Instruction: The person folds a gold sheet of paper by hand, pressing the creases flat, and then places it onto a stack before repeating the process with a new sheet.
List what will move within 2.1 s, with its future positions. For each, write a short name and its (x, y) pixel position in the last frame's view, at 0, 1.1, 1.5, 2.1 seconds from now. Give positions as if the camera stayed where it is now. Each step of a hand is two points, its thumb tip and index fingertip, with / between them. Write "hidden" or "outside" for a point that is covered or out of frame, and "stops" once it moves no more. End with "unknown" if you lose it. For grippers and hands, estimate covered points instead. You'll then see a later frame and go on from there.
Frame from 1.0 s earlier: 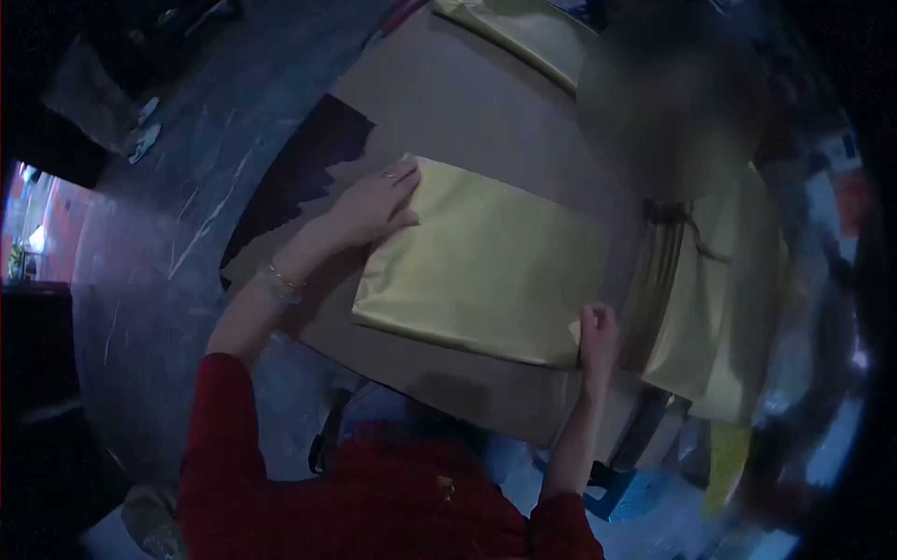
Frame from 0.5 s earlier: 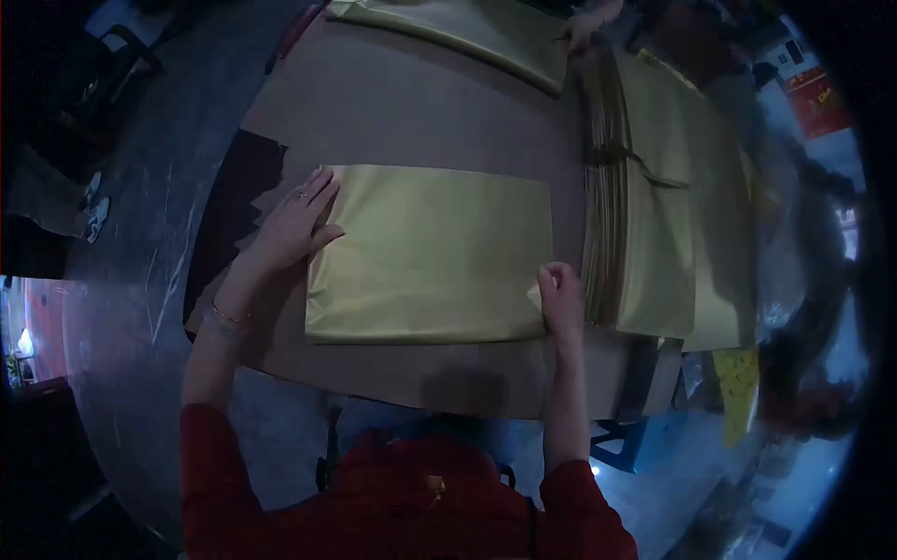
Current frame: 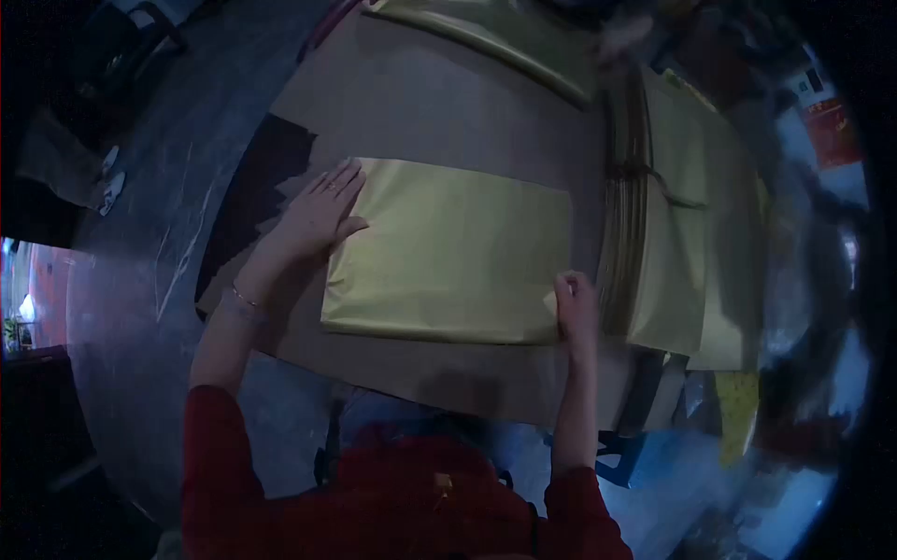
left hand: (364, 223)/(360, 174) (347, 268)/(359, 177) stops
right hand: (558, 278)/(562, 279) (558, 276)/(563, 278) (555, 278)/(570, 282) (356, 200)/(363, 165)

